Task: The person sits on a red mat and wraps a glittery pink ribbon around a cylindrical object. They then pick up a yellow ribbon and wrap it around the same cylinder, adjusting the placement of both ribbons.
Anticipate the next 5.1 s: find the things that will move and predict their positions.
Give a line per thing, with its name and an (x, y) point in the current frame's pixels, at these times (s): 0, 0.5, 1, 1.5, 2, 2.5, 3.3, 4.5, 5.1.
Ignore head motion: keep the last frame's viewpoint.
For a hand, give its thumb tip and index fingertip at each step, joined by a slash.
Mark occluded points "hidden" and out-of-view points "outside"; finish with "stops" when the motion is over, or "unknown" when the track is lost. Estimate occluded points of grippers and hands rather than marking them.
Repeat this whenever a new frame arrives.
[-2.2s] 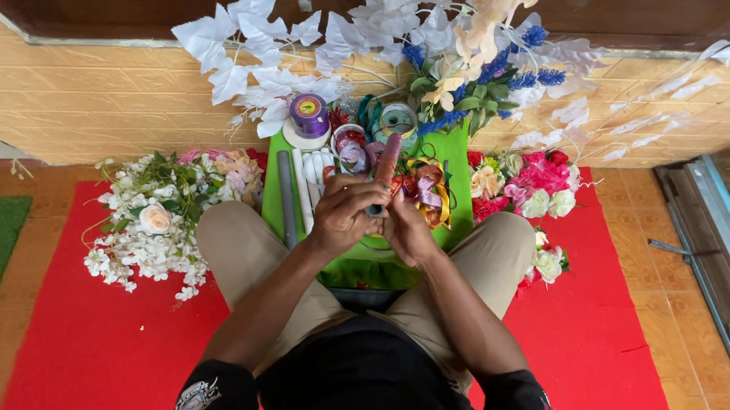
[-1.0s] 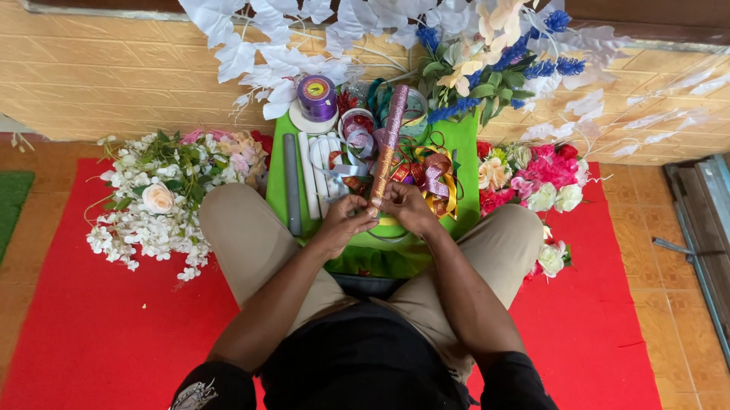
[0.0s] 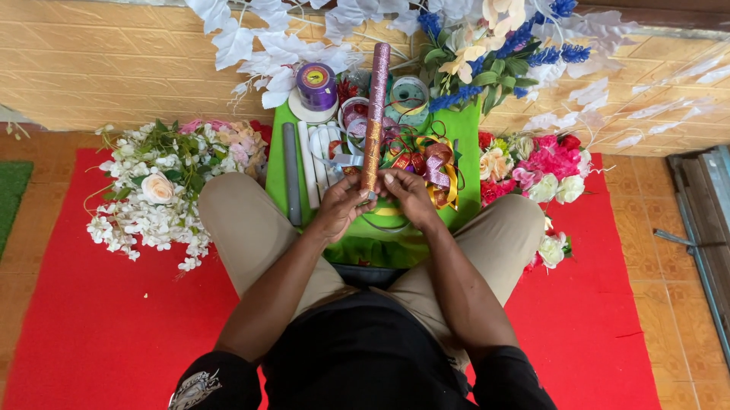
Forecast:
pink and copper glitter-wrapped tube: (374, 122) (380, 122) (389, 130) (387, 132) (387, 131) (390, 131) (388, 131) (378, 127) (380, 92)
left hand: (368, 192)/(370, 177) (374, 197)/(369, 177) (372, 193)/(372, 181) (374, 192)/(372, 179) (375, 196)/(373, 181) (377, 197)/(374, 182) (379, 199)/(374, 183) (370, 189)/(369, 179) (363, 158)/(366, 148)
right hand: (386, 176)/(376, 173) (377, 185)/(375, 174) (372, 188)/(379, 184) (373, 187)/(379, 186) (372, 188)/(376, 186) (378, 184)/(378, 184) (374, 187)/(380, 187) (389, 171)/(382, 176) (381, 122)/(377, 126)

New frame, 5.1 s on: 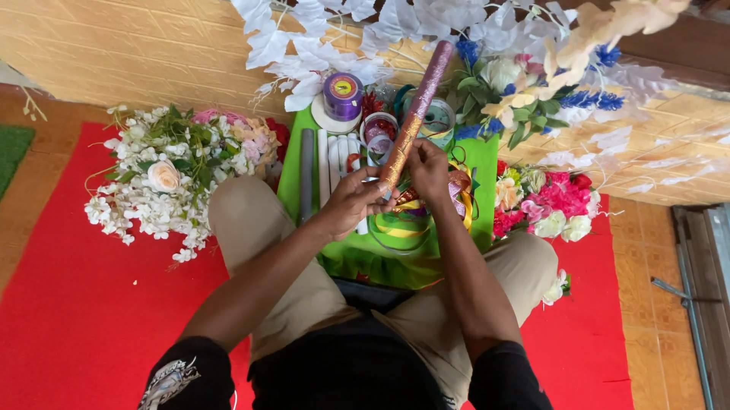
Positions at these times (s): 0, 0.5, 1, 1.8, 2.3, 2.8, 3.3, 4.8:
pink and copper glitter-wrapped tube: (414, 121) (432, 120) (441, 133) (432, 130) (428, 121) (419, 146) stops
left hand: (387, 185)/(390, 174) (389, 185)/(398, 178) (393, 196)/(404, 187) (392, 199)/(400, 191) (397, 194)/(404, 183) (388, 205)/(390, 195) stops
right hand: (408, 148)/(402, 151) (372, 112)/(372, 103) (362, 104)/(365, 100) (376, 107)/(376, 107) (436, 173)/(435, 172) (405, 212)/(402, 212) stops

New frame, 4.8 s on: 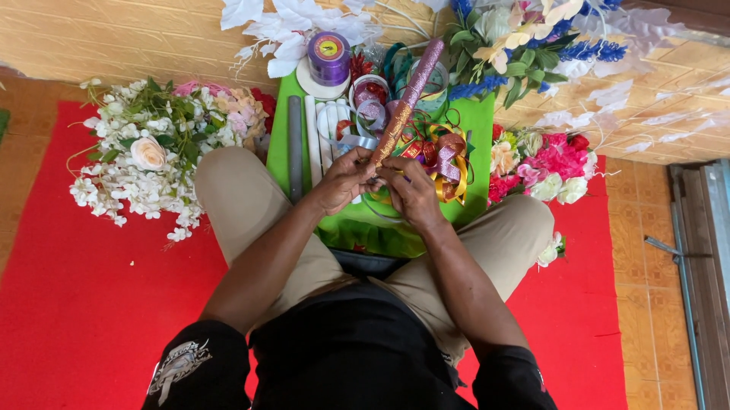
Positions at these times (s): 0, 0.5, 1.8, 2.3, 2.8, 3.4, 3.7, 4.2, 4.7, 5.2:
pink and copper glitter-wrapped tube: (403, 112) (398, 103) (417, 125) (424, 124) (424, 123) (424, 126) (425, 126) (423, 129) (421, 129) (417, 146)
left hand: (374, 167)/(377, 158) (373, 164)/(374, 155) (391, 185)/(393, 176) (394, 188)/(402, 176) (393, 192)/(399, 170) (393, 193)/(400, 170) (391, 193)/(399, 171) (395, 195)/(404, 175) (399, 198)/(398, 171) (403, 206)/(402, 184)
right hand: (383, 176)/(378, 174) (374, 182)/(374, 169) (407, 153)/(411, 140) (406, 154)/(418, 143) (405, 155)/(418, 143) (404, 156)/(420, 143) (405, 156)/(419, 144) (407, 155)/(412, 151) (403, 158)/(417, 148) (405, 155)/(422, 141)

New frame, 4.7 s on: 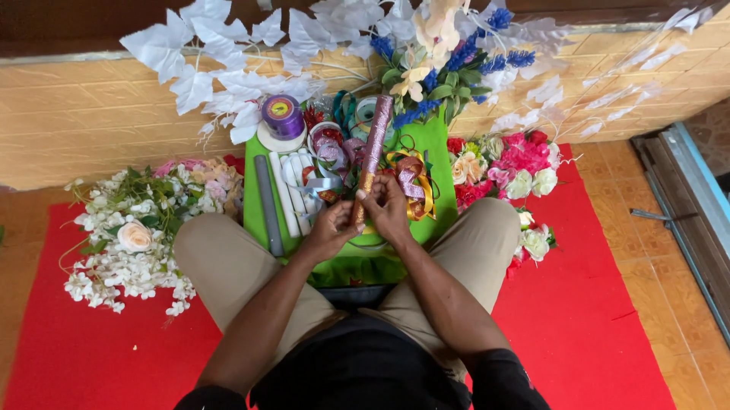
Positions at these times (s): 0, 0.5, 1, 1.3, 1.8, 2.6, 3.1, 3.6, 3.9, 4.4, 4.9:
pink and copper glitter-wrapped tube: (371, 162) (371, 178) (348, 167) (341, 164) (363, 177) (383, 188) (382, 192) (380, 192) (378, 196) (350, 174) (348, 174)
left hand: (367, 229)/(361, 204) (370, 235)/(367, 215) (352, 214)/(356, 203) (343, 208)/(351, 200) (357, 222)/(367, 211) (364, 229)/(372, 216) (364, 231)/(371, 217) (363, 230)/(369, 218) (366, 235)/(369, 220) (345, 209)/(355, 198) (349, 211)/(358, 198)
right hand: (359, 191)/(371, 179) (361, 188)/(373, 173) (381, 173)/(383, 151) (404, 169)/(398, 161) (388, 179)/(384, 169) (383, 182)/(390, 167) (390, 184)/(396, 173) (386, 186)/(393, 174) (382, 189)/(390, 175) (385, 186)/(380, 175) (376, 198)/(369, 187)

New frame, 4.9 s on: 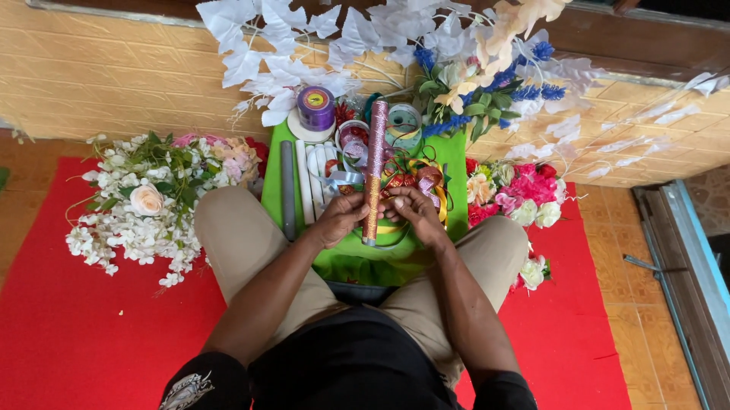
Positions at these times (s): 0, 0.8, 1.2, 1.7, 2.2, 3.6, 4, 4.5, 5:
pink and copper glitter-wrapped tube: (374, 173) (397, 198) (398, 192) (391, 186) (353, 177) (313, 184) (310, 182) (305, 181) (304, 180)
yellow satin ribbon: (424, 187) (424, 187) (424, 187) (424, 187) (424, 187) (424, 187) (424, 187) (424, 187) (435, 201)
left hand: (370, 209)/(379, 198) (362, 195)/(378, 198) (369, 210)/(377, 188) (354, 182)/(355, 191) (313, 156)/(328, 156) (306, 144)/(326, 154) (299, 143)/(319, 151) stops
right hand: (397, 201)/(391, 190) (419, 184)/(415, 185) (425, 186)/(418, 191) (411, 195)/(407, 196) (407, 199)/(410, 190) (456, 179)/(453, 179) (438, 187)/(437, 186) (454, 185)/(451, 183) (440, 206)/(440, 204)

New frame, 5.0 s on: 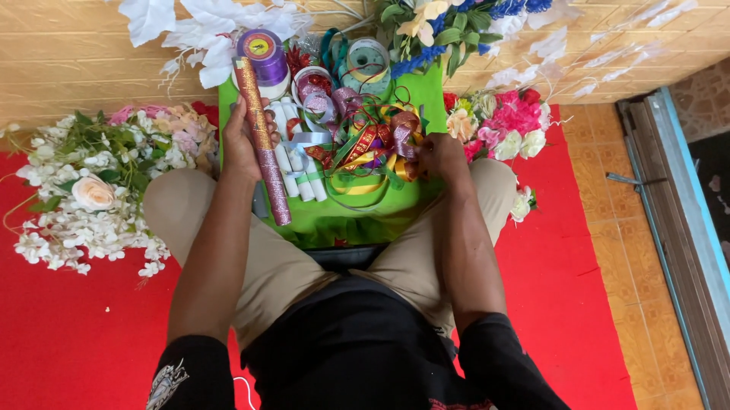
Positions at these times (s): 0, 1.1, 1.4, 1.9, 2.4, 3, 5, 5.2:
pink and copper glitter-wrapped tube: (261, 142) (262, 147) (265, 149) (274, 155) (270, 148) (228, 97) hidden hidden
yellow satin ribbon: (409, 154) (302, 115) (283, 111) (281, 114) (359, 125) (336, 100) hidden hidden
left hand: (239, 98)/(267, 102) (241, 100)/(268, 110) (246, 101)/(271, 114) (260, 107)/(291, 100) (250, 102)/(277, 111) (180, 28)/(225, 44) unknown
right hand: (419, 149)/(419, 146) (390, 65)/(385, 51) (355, 66)/(347, 46) (313, 88)/(294, 67) (314, 130)/(316, 100) (409, 116)/(404, 114) (405, 130)/(406, 114) (411, 132)/(404, 120)

